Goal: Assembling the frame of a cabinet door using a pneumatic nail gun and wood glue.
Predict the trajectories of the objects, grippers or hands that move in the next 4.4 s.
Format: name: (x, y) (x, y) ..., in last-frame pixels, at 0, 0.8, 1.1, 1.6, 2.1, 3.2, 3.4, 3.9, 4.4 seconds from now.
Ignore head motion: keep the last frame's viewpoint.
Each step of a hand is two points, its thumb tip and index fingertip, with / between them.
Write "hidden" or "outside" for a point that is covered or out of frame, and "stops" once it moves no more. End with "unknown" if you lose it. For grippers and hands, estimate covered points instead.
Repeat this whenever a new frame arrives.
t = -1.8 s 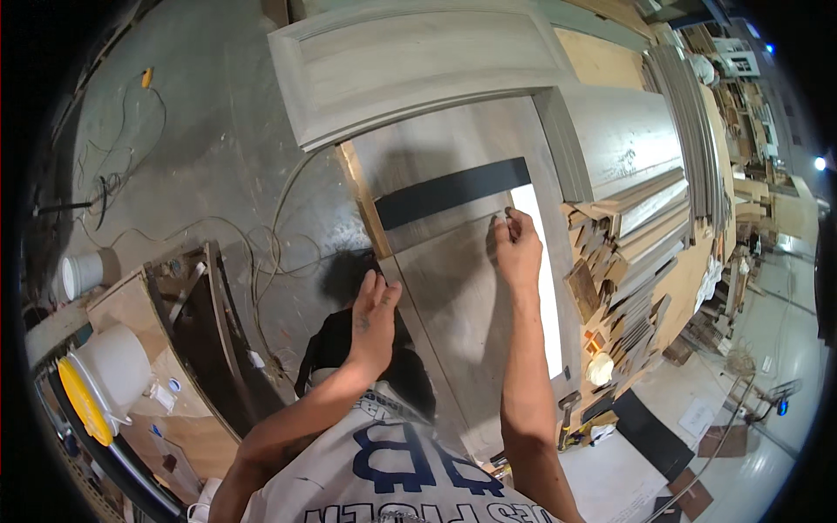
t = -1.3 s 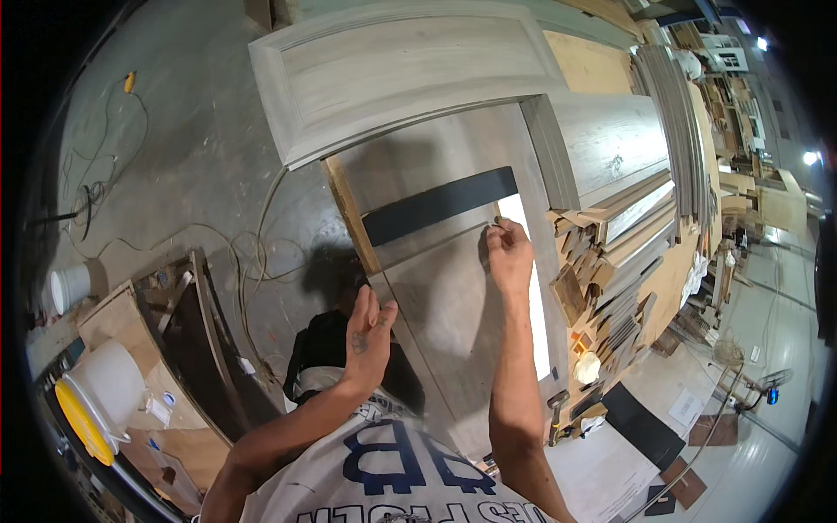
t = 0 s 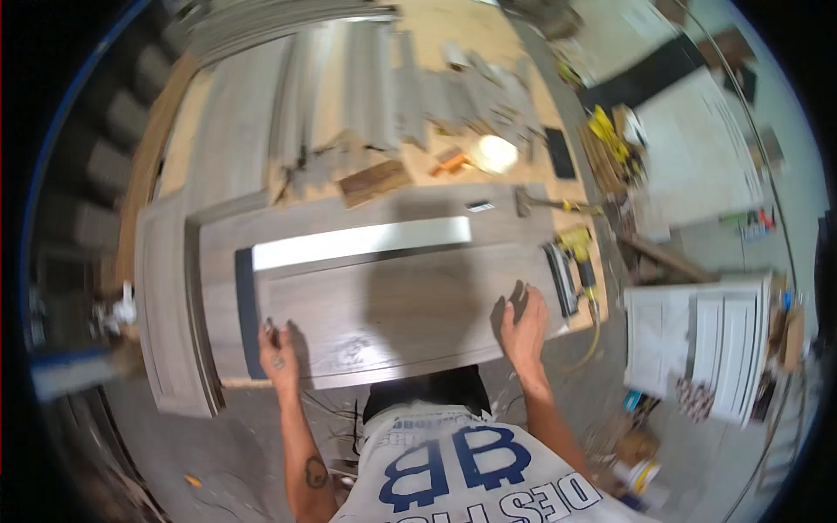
yellow pneumatic nail gun: (573, 258) (573, 258) (573, 258) (573, 258) (570, 266) (568, 304) (569, 303) (558, 260) (325, 329)
left hand: (286, 328)/(266, 323) (269, 316)/(254, 320) (269, 316)/(254, 320) (272, 315)/(256, 322) (262, 370)/(241, 371) (413, 447)/(407, 448) (412, 449)/(405, 449) (367, 437)/(357, 435) (333, 387)/(333, 386)
right hand: (503, 306)/(523, 287) (515, 303)/(532, 292) (516, 301)/(533, 291) (518, 303)/(536, 293) (582, 271)/(597, 257) (571, 321)/(569, 316) (571, 317)/(572, 317) (558, 270)/(563, 271) (319, 340)/(324, 331)

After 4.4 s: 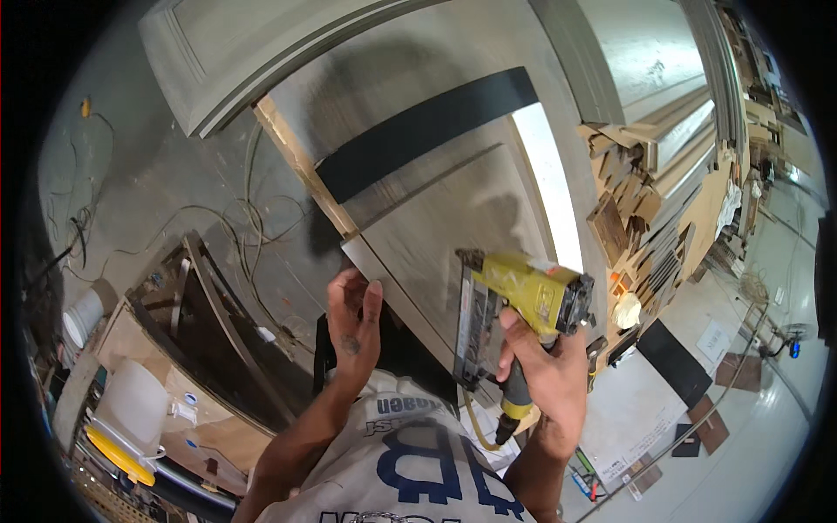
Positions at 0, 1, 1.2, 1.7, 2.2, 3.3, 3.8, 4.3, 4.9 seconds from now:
yellow pneumatic nail gun: (517, 303) (498, 237) (499, 237) (511, 241) (438, 312) (439, 300) (472, 282) (553, 203) (557, 206)
left hand: (371, 287)/(361, 274) (382, 299)/(376, 293) (384, 300)/(378, 293) (386, 300)/(381, 295) (399, 296)/(391, 284) (401, 295)/(391, 291) (362, 279)/(348, 258) (482, 192)/(478, 158) (482, 190)/(479, 157)
right hand: (510, 313)/(510, 300) (481, 249)/(487, 250) (482, 251)/(491, 250) (495, 255)/(499, 259) (410, 346)/(423, 329) (412, 334)/(427, 319) (449, 315)/(466, 290) (529, 219)/(528, 221) (543, 220)/(539, 230)

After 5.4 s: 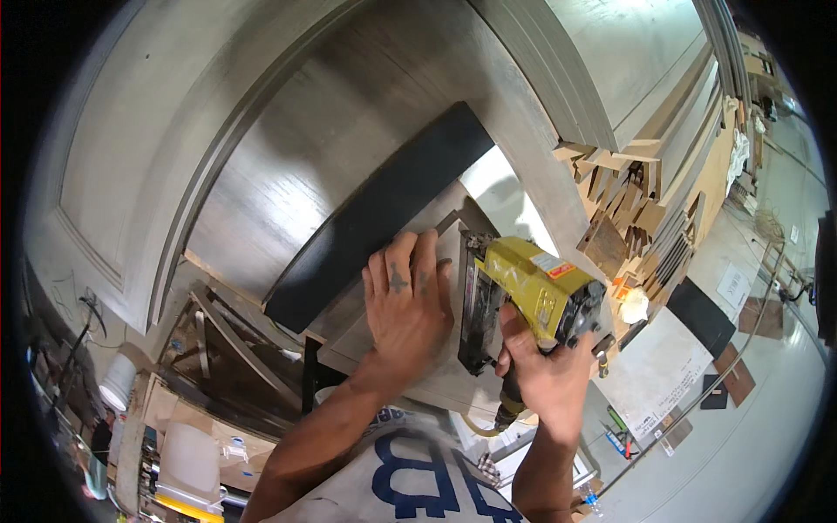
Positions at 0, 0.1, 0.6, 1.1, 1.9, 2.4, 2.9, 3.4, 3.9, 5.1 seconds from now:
yellow pneumatic nail gun: (526, 290) (525, 291) (531, 411) (536, 386) (538, 364) (544, 403) (556, 385) (560, 413) (570, 407) (578, 402)
left hand: (439, 269)/(435, 230) (440, 268)/(437, 230) (489, 284)/(509, 268) (506, 303)/(525, 296) (494, 312)/(522, 301) (528, 333)/(554, 325) (526, 334)/(551, 325) (546, 357)/(564, 348) (550, 365)/(572, 359) (555, 367)/(578, 358)
right hand: (505, 314)/(512, 297) (509, 309)/(512, 289) (517, 428)/(517, 417) (528, 396)/(519, 391) (526, 379)/(526, 375) (536, 410)/(529, 406) (548, 390)/(541, 388) (557, 416)/(549, 413) (566, 409)/(562, 407) (574, 406)/(570, 403)

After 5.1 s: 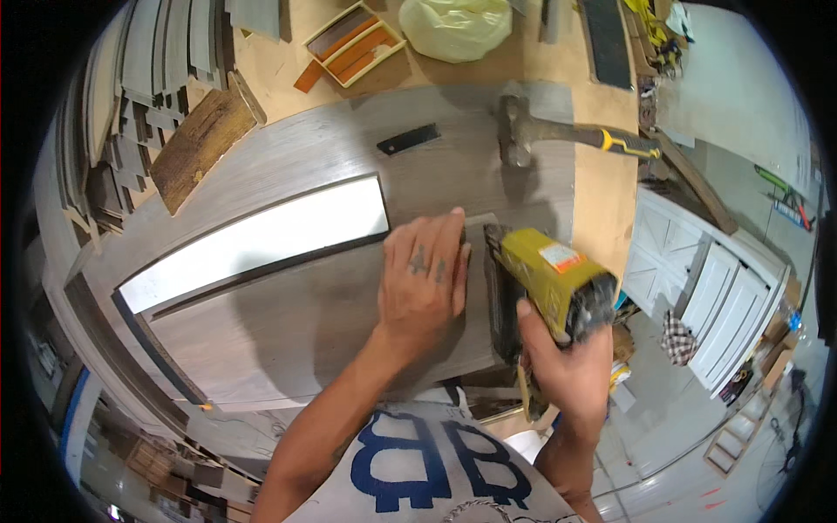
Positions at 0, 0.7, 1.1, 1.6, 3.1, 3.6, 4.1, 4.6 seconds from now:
yellow pneumatic nail gun: (547, 285) (534, 408) (510, 410) (506, 411) (448, 427) (409, 436) (400, 428) (345, 438)
left hand: (460, 249)/(461, 210) (467, 310)/(500, 277) (465, 371)/(496, 322) (464, 377)/(495, 322) (350, 381)/(345, 359) (359, 383)/(352, 357) (333, 386)/(316, 357) (306, 395)/(273, 361)
right hand: (524, 307)/(530, 297) (516, 422)/(519, 409) (492, 421)/(494, 408) (488, 423)/(491, 412) (429, 442)/(433, 439) (391, 448)/(399, 438) (386, 441)/(397, 432) (336, 449)/(344, 441)

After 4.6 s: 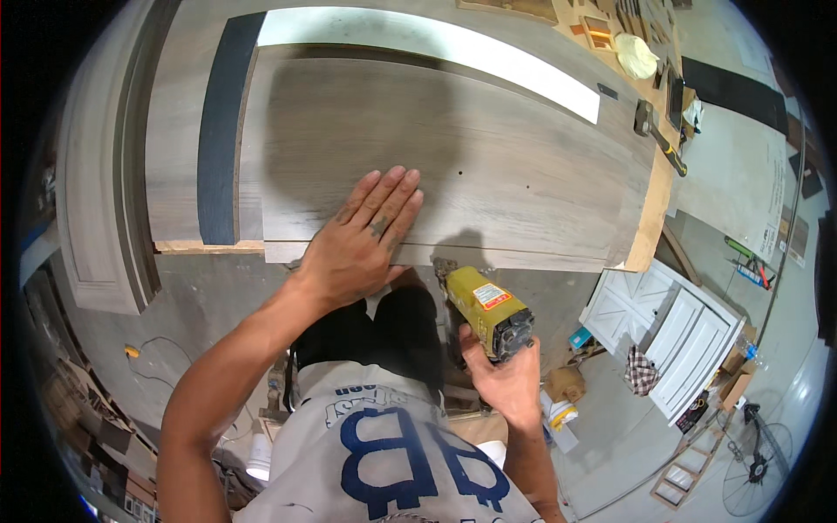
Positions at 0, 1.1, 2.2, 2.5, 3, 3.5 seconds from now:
grey wood-grain cabinet door: (425, 160) (405, 153) (466, 134) (411, 71) (160, 132) (177, 109)
yellow pneumatic nail gun: (484, 311) (651, 208) hidden hidden hidden hidden
left hand: (400, 274)/(415, 197) (296, 231)/(249, 209) (332, 55)/(275, 2) unknown
right hand: (465, 330)/(471, 323) (633, 220)/(647, 216) (709, 186)/(704, 181) (744, 93)/(729, 86) unknown

